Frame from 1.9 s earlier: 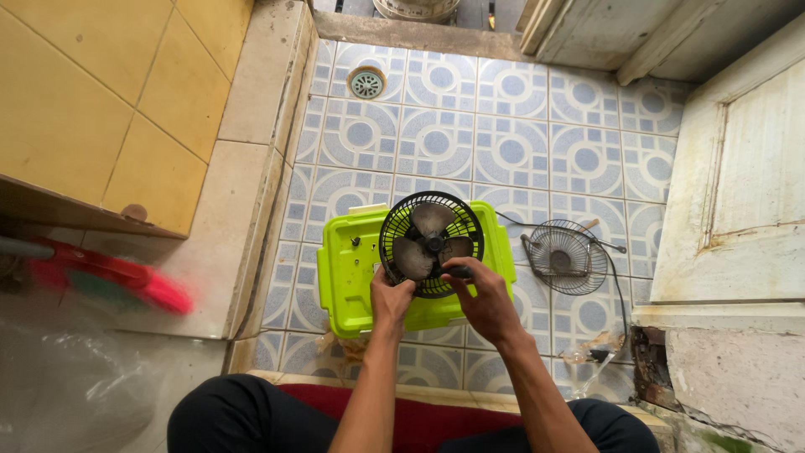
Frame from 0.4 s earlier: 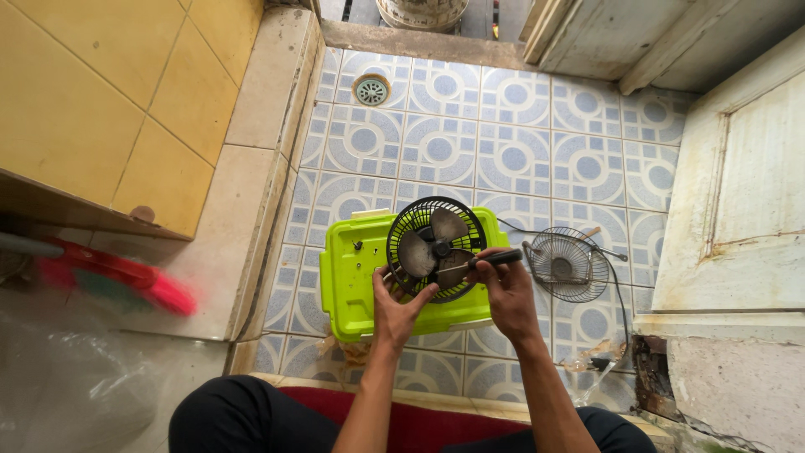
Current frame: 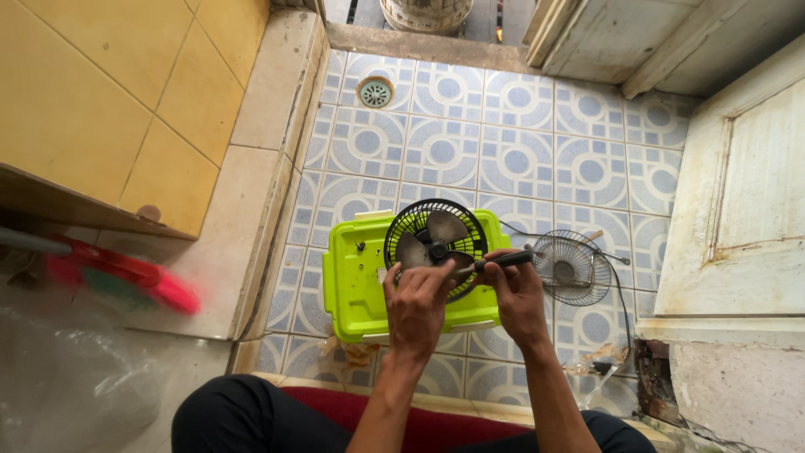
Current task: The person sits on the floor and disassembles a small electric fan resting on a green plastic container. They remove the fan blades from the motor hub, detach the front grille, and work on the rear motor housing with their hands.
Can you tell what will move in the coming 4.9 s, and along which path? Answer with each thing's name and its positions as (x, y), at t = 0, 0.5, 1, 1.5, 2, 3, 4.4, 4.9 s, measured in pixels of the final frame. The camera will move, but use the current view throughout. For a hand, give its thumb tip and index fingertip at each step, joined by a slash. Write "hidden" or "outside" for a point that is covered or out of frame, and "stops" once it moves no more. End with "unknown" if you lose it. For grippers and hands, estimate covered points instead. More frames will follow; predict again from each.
black-handled screwdriver: (493, 262) (491, 258) (481, 262) (460, 266) (457, 259) (454, 254) (450, 253) (455, 250)
left hand: (453, 283)/(452, 261) (452, 259)/(450, 245) (453, 286)/(422, 241) stops
right hand: (489, 267)/(489, 257) (486, 264)/(484, 253) (474, 269)/(475, 254) (454, 273)/(456, 256) (455, 267)/(450, 251) (455, 267)/(448, 238) (458, 262)/(452, 238) (460, 259)/(456, 240)

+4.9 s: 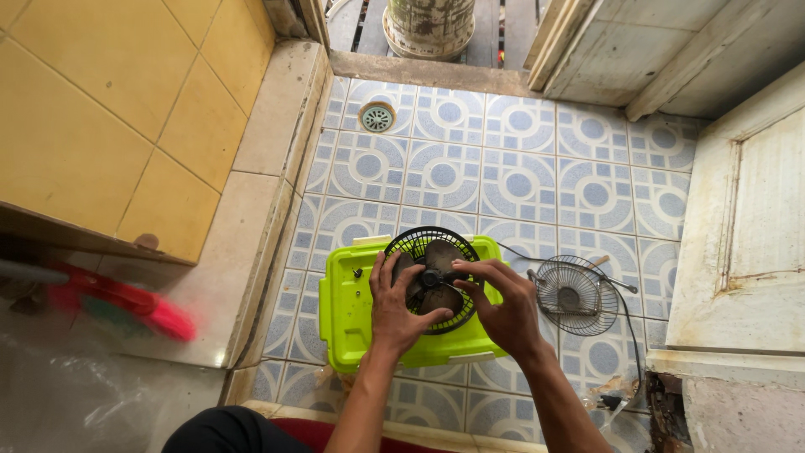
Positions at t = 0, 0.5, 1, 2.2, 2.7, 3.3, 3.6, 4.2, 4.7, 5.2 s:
left hand: (451, 314)/(421, 268) (436, 284)/(421, 270) (438, 285)/(421, 269) (437, 287)/(419, 271) (437, 287)/(419, 270) (437, 287)/(418, 270) (438, 287)/(417, 271) (441, 279)/(417, 273) (445, 281)/(417, 275) (448, 284)/(419, 274)
right hand: (460, 285)/(456, 265) (453, 280)/(456, 261) (459, 266)/(461, 252) (463, 273)/(456, 250) (462, 272)/(450, 259) (457, 273)/(460, 260) (455, 277)/(461, 261) (462, 264)/(461, 248) (464, 257)/(459, 240) (463, 258)/(459, 238)

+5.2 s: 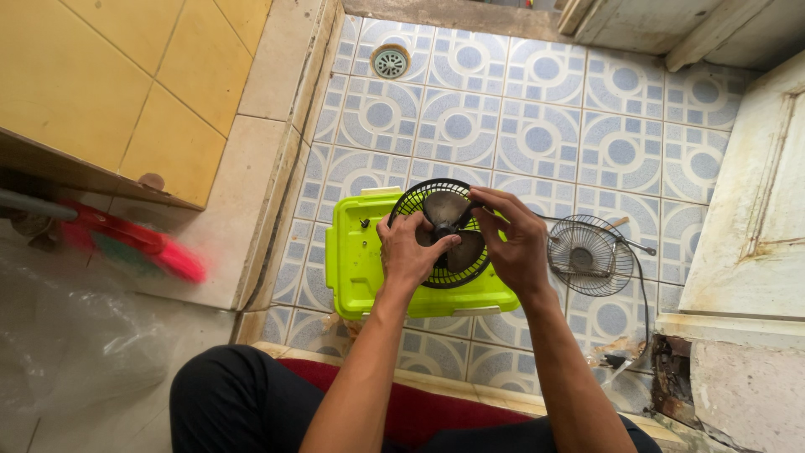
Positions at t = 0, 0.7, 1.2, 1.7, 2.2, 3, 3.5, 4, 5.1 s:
right hand: (475, 214)/(471, 192) (473, 215)/(475, 194) (468, 219)/(471, 196) (480, 212)/(474, 195) (487, 220)/(469, 206) (472, 232)/(468, 211) (461, 235)/(468, 217) (465, 236)/(459, 218) (466, 232)/(458, 216)

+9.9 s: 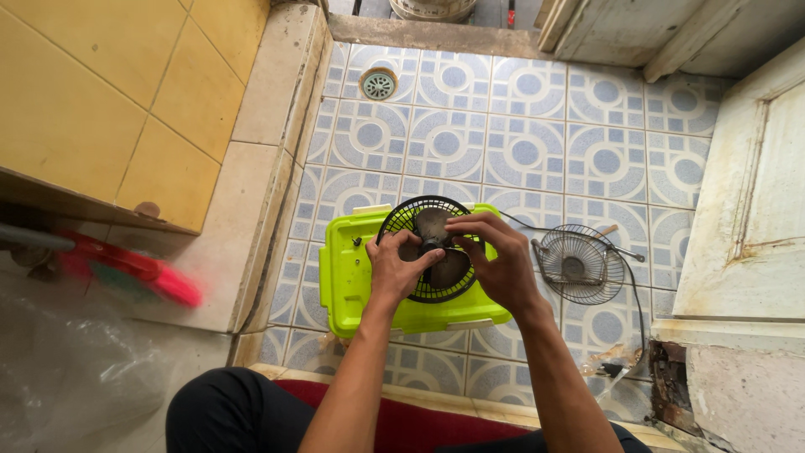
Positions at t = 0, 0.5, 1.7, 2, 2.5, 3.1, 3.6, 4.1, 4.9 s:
right hand: (456, 242)/(449, 227) (458, 234)/(448, 212) (446, 239)/(442, 223) (452, 233)/(441, 217) (453, 231)/(453, 211) (449, 234)/(452, 211) (448, 233)/(452, 213) (444, 235)/(447, 212) (445, 234)/(443, 217)

